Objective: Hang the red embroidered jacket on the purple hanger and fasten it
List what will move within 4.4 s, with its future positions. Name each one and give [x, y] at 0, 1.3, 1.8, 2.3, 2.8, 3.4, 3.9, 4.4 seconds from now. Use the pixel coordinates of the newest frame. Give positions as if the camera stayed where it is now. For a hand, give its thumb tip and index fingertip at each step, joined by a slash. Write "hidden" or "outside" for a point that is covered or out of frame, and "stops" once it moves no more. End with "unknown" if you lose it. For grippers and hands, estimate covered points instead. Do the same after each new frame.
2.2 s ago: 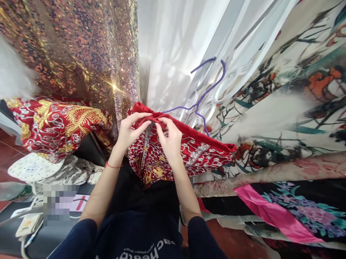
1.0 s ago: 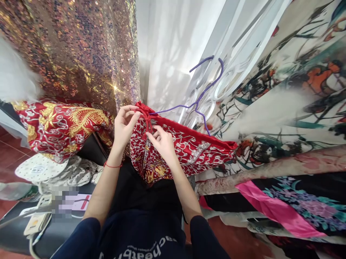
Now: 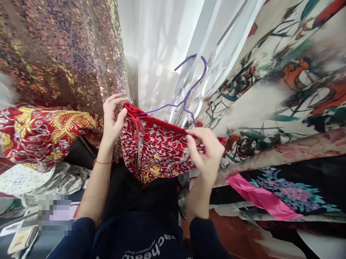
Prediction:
red jacket with gold embroidery: [46, 132] [6, 146] outside [75, 138] [61, 162] [83, 134] [69, 170] [51, 198]
red skirt with silver embroidery: [165, 147] [165, 156] stops
left hand: [127, 110]/[128, 104] [43, 153]/[48, 154] [49, 158]/outside [55, 146]/[64, 144] [52, 133]/[59, 139] [87, 159]/[83, 158] unknown
right hand: [187, 137]/[184, 133] [80, 163]/[70, 150] [61, 88]/[55, 87] [95, 95]/[102, 98] [72, 149]/[60, 131] [93, 71]/[97, 80] [130, 107]/[129, 105] [96, 135]/[93, 137]

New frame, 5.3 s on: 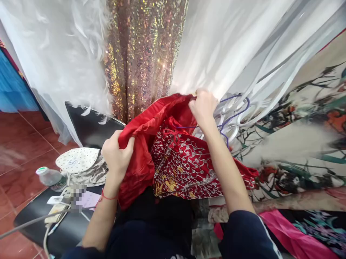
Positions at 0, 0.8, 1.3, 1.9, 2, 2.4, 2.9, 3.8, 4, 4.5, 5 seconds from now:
red jacket with gold embroidery: [145, 144] [156, 163] [197, 130] [184, 143] [186, 143] [191, 142] [188, 138] [168, 123] [182, 131] [217, 146] [203, 142]
purple wire hanger: [222, 126] [222, 126] [225, 127] [225, 128] [225, 127] [227, 127] [227, 128] [229, 126] stops
left hand: [132, 136]/[128, 136] [184, 130]/[178, 133] [209, 119]/[199, 126] [210, 131]/[201, 140] [210, 129]/[202, 140] [209, 140]/[208, 135] [170, 140]/[162, 125] [142, 103]/[144, 107] [158, 117]/[154, 119] [167, 135]/[158, 146] [209, 153]/[200, 151]
right hand: [196, 100]/[194, 96] [189, 130]/[187, 132] [239, 148]/[232, 154] [214, 156]/[203, 153] [213, 155]/[205, 154] [212, 156]/[209, 156] [222, 154]/[227, 159] [227, 153]/[222, 155] [244, 156]/[241, 160] [296, 169]/[293, 179] [271, 176]/[266, 177]

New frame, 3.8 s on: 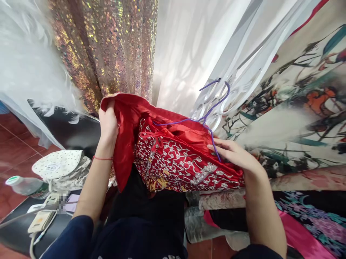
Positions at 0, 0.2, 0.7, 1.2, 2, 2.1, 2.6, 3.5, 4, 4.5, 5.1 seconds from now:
red jacket with gold embroidery: [146, 119] [163, 126] [197, 139] [185, 136] [168, 136] [166, 134] [162, 132] [161, 134] [161, 136] [171, 140] [164, 143]
purple wire hanger: [205, 118] [207, 118] [207, 118] [207, 118] [205, 110] [203, 110] [202, 110] [203, 110] [202, 111] [201, 110] [205, 114]
left hand: [114, 98]/[119, 102] [136, 112]/[133, 115] [142, 133]/[132, 146] [188, 148]/[180, 146] [214, 130]/[209, 136] [214, 129]/[207, 136] [213, 129]/[203, 136] [215, 128]/[207, 134] [208, 146]/[207, 136] [202, 134]/[211, 133] [195, 160]/[197, 161]
right hand: [208, 146]/[206, 147] [226, 147]/[224, 151] [275, 156]/[272, 166] [251, 165]/[247, 166] [231, 166]/[225, 174] [230, 166]/[224, 173] [225, 164]/[219, 171] [219, 166]/[222, 173] [231, 165]/[234, 179] [206, 178]/[202, 191] [225, 177]/[217, 182]

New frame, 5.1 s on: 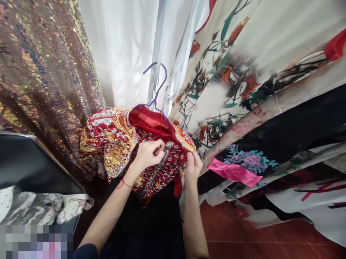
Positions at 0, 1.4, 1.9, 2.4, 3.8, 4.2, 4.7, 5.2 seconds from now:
red jacket with gold embroidery: [127, 140] [143, 143] [146, 156] [152, 150] [157, 155] [148, 150] [146, 149] [153, 151]
left hand: [161, 146]/[162, 147] [159, 146]/[158, 149] [150, 152]/[153, 152] [150, 152]/[150, 149] [144, 149]/[146, 147] [145, 148]/[144, 148] [127, 155]/[125, 157] [156, 166]/[156, 168]
right hand: [187, 152]/[183, 158] [188, 138]/[185, 146] [171, 138]/[163, 138] [186, 141]/[191, 144] [206, 185]/[204, 188] [182, 163]/[186, 170] [170, 137]/[178, 137] [168, 129]/[182, 120]

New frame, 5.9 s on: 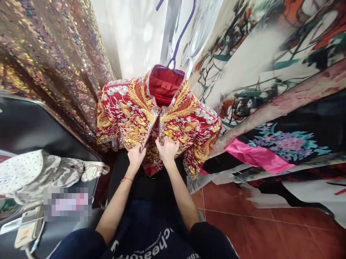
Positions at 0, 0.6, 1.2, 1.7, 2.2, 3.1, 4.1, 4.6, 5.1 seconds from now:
left hand: [144, 148]/[141, 151] [164, 154]/[162, 157] [148, 154]/[151, 156] [140, 150]/[141, 150] [144, 167]/[141, 169] [148, 172]/[148, 169] stops
right hand: [158, 136]/[161, 141] [156, 134]/[155, 140] [155, 152]/[154, 154] [158, 153]/[156, 153] [155, 170]/[157, 168] [150, 175]/[152, 173] [151, 176]/[154, 168] stops

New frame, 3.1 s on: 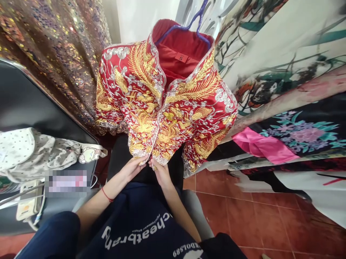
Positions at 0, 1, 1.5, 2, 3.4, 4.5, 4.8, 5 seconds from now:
left hand: [149, 157]/[148, 154] [150, 158]/[149, 156] [150, 158]/[150, 156] [151, 158]/[150, 156] [152, 159]/[151, 156] [150, 162]/[145, 166] [145, 157]/[139, 162] [145, 149]/[143, 151]
right hand: [151, 160]/[153, 158] [152, 161]/[155, 154] [153, 161]/[154, 153] [152, 161]/[155, 153] [153, 158]/[150, 163] [164, 131]/[161, 138] [151, 141]/[149, 148] [144, 145]/[142, 152]

